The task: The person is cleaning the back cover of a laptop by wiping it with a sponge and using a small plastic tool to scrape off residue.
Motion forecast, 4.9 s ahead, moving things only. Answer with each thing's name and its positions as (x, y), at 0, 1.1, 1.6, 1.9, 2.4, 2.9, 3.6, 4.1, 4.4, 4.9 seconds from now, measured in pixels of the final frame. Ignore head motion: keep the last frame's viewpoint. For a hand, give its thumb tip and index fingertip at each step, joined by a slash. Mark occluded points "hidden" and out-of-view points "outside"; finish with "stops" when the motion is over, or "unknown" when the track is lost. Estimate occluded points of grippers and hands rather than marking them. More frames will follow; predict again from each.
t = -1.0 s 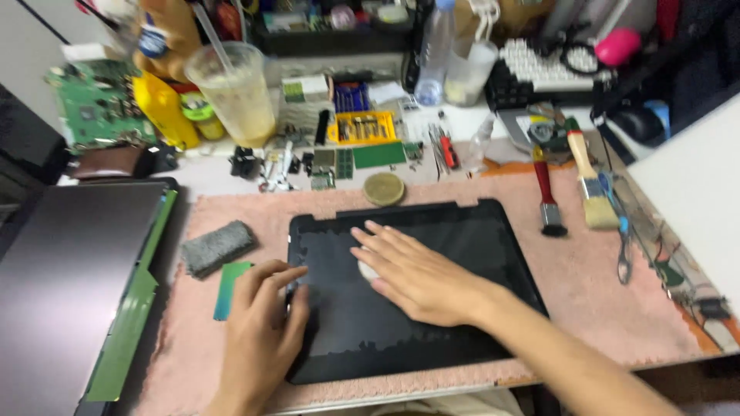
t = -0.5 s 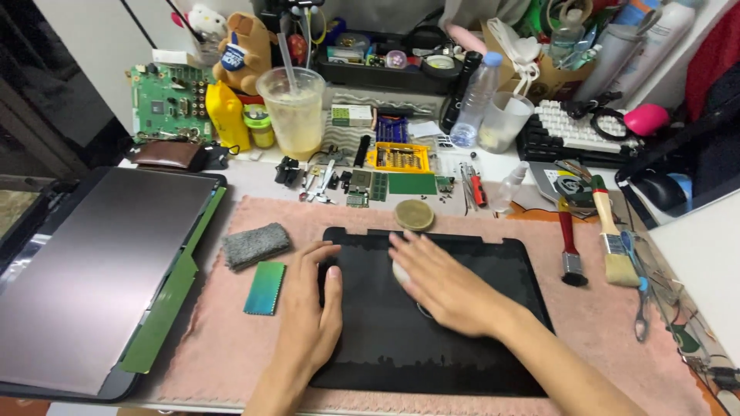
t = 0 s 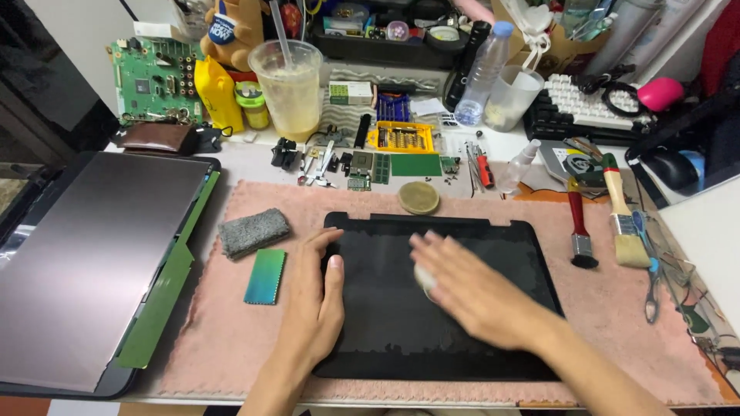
small round white sponge pad: (425, 277) (446, 330) (449, 324) (457, 260) (464, 256) (480, 272) (498, 277) (499, 337) (496, 277) (518, 279)
left hand: (334, 260)/(340, 234) (337, 257)/(344, 234) (341, 255)/(349, 233) (342, 258)/(352, 235) (342, 258)/(352, 238) (343, 260)/(359, 247) (343, 264)/(356, 247) stops
right hand: (430, 289)/(411, 250) (451, 347)/(427, 304) (455, 350)/(427, 307) (459, 271)/(444, 235) (469, 268)/(455, 231) (482, 283)/(468, 246) (501, 293)/(489, 249) (502, 353)/(484, 306) (494, 291)/(485, 251) (522, 296)/(508, 253)

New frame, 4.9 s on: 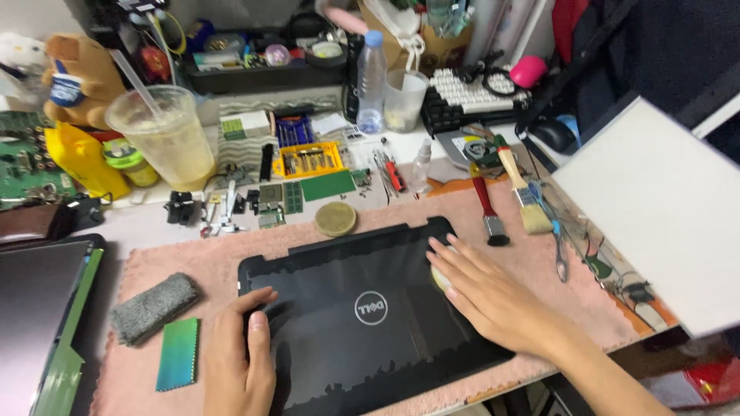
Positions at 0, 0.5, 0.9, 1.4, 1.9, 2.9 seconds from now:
small round white sponge pad: (441, 276) (437, 272) (401, 255) (279, 291) (325, 301) hidden
left hand: (256, 316)/(268, 291) (263, 317)/(272, 292) (241, 310)/(250, 285) (199, 320)/(216, 286) (198, 326)/(210, 291) (186, 326)/(206, 296)
right hand: (447, 293)/(427, 253) (442, 286)/(423, 249) (401, 270)/(388, 233) (278, 309)/(259, 270) (332, 316)/(310, 283) (238, 383)/(206, 342)

